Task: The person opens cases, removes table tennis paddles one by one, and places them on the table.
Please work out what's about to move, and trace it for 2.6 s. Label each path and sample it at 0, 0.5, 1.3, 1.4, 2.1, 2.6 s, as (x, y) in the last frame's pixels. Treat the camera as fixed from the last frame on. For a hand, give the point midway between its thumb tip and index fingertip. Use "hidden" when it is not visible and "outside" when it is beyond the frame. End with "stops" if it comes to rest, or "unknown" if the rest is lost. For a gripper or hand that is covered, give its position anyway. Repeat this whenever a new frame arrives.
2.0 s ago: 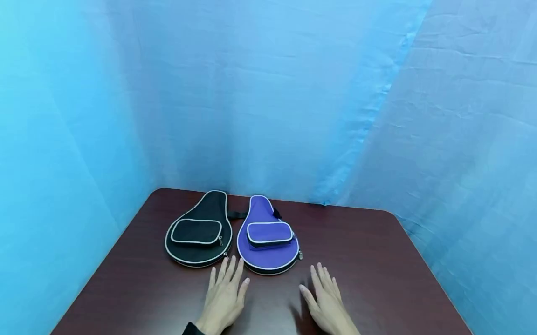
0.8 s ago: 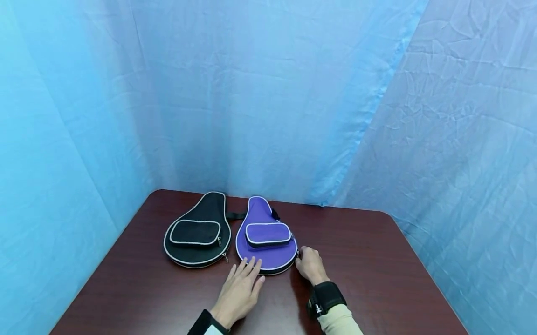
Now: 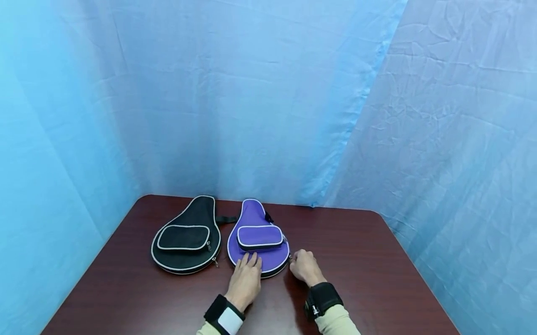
purple paddle case: (258, 242) (258, 242) (258, 242) (258, 241) (258, 242) (272, 260)
left hand: (262, 264) (260, 267) (260, 266) (259, 265) (261, 257) (256, 251)
right hand: (296, 264) (290, 270) (260, 279) (258, 278) (266, 284) (313, 290)

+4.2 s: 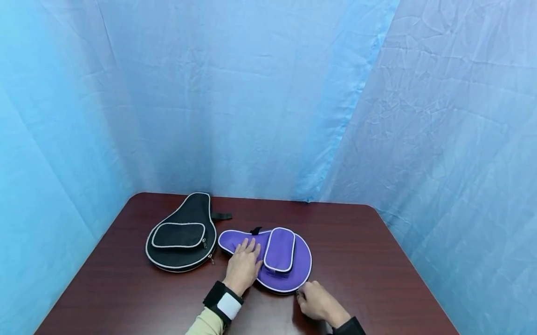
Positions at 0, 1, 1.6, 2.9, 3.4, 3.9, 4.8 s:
purple paddle case: (273, 258) (272, 256) (271, 251) (270, 239) stops
right hand: (303, 299) (264, 298) (283, 293) (300, 258) (293, 262) (281, 275) (284, 276)

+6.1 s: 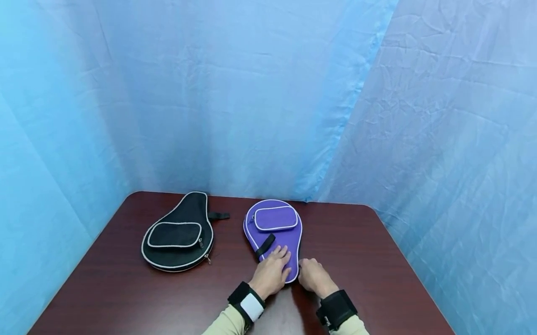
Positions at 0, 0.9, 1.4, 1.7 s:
right hand: (302, 271) (277, 294) stops

